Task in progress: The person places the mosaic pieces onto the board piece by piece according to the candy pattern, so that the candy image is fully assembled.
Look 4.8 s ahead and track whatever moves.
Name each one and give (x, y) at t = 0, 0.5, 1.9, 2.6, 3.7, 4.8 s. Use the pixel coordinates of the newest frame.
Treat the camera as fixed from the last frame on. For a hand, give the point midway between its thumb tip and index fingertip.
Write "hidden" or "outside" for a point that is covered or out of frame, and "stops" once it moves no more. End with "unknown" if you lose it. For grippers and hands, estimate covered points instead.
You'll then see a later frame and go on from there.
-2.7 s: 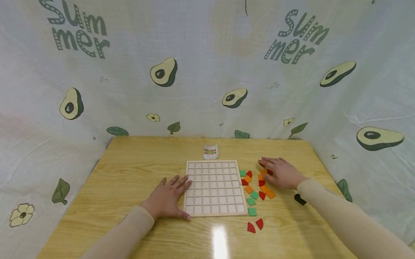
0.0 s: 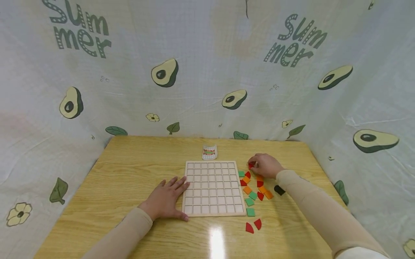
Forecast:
red quarter-circle tile: (252, 165) (234, 165) (191, 176) stops
right hand: (252, 169) (235, 168) (190, 180) (191, 180) (250, 172) (251, 178)

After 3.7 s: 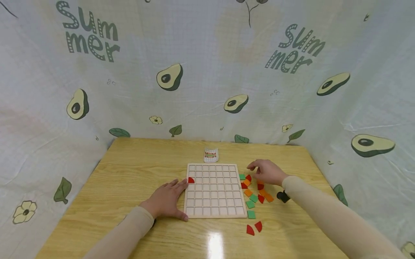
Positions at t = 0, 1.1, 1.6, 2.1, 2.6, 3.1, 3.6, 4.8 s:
red quarter-circle tile: (248, 178) (249, 177) (248, 175) (249, 177) (250, 176) (250, 176) (241, 173) (199, 179)
right hand: (251, 174) (252, 181) (252, 177) (252, 178) (252, 179) (253, 180) (242, 175) (199, 182)

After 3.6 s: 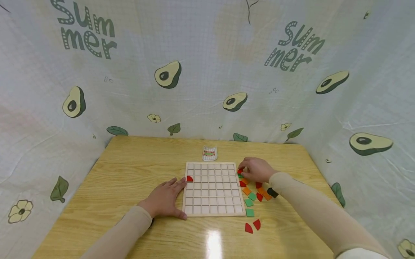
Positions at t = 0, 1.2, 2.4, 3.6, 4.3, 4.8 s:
red quarter-circle tile: (240, 171) (198, 178) stops
orange square tile: hidden (261, 174) hidden (261, 174) (253, 171) (214, 175)
right hand: (241, 174) (197, 181) (257, 175) (264, 176) (255, 173) (215, 177)

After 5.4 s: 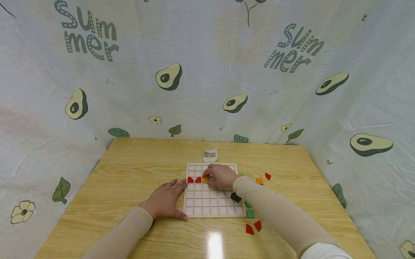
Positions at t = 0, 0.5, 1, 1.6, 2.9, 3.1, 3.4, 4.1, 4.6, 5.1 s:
orange square tile: (247, 182) (247, 182) (247, 182) (248, 182) (228, 174) (215, 177) (214, 178) stops
right hand: (205, 181) (212, 179) (249, 181) (250, 186) (228, 177) (217, 179) (214, 180) (213, 181) (216, 180) (239, 180)

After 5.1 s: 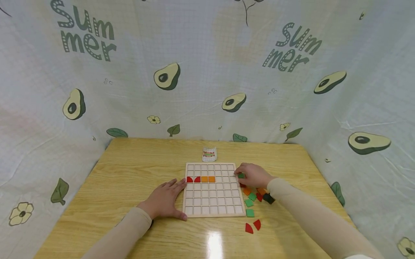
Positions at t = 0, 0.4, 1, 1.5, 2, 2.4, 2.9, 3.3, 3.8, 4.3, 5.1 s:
red quarter-circle tile: (243, 186) (243, 186) (244, 180) (244, 181) (244, 181) (244, 181) (246, 179) (247, 178) (240, 175) (222, 177) (219, 178)
right hand: (238, 180) (243, 183) (245, 184) (244, 184) (245, 184) (245, 184) (247, 183) (248, 182) (240, 179) (222, 182) (218, 182)

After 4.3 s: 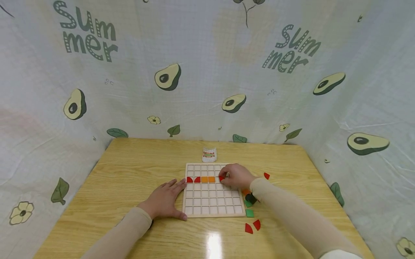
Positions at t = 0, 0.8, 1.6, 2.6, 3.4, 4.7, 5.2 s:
right hand: (222, 182) (218, 182) (229, 179) (267, 176) (269, 178) (268, 179) (263, 176)

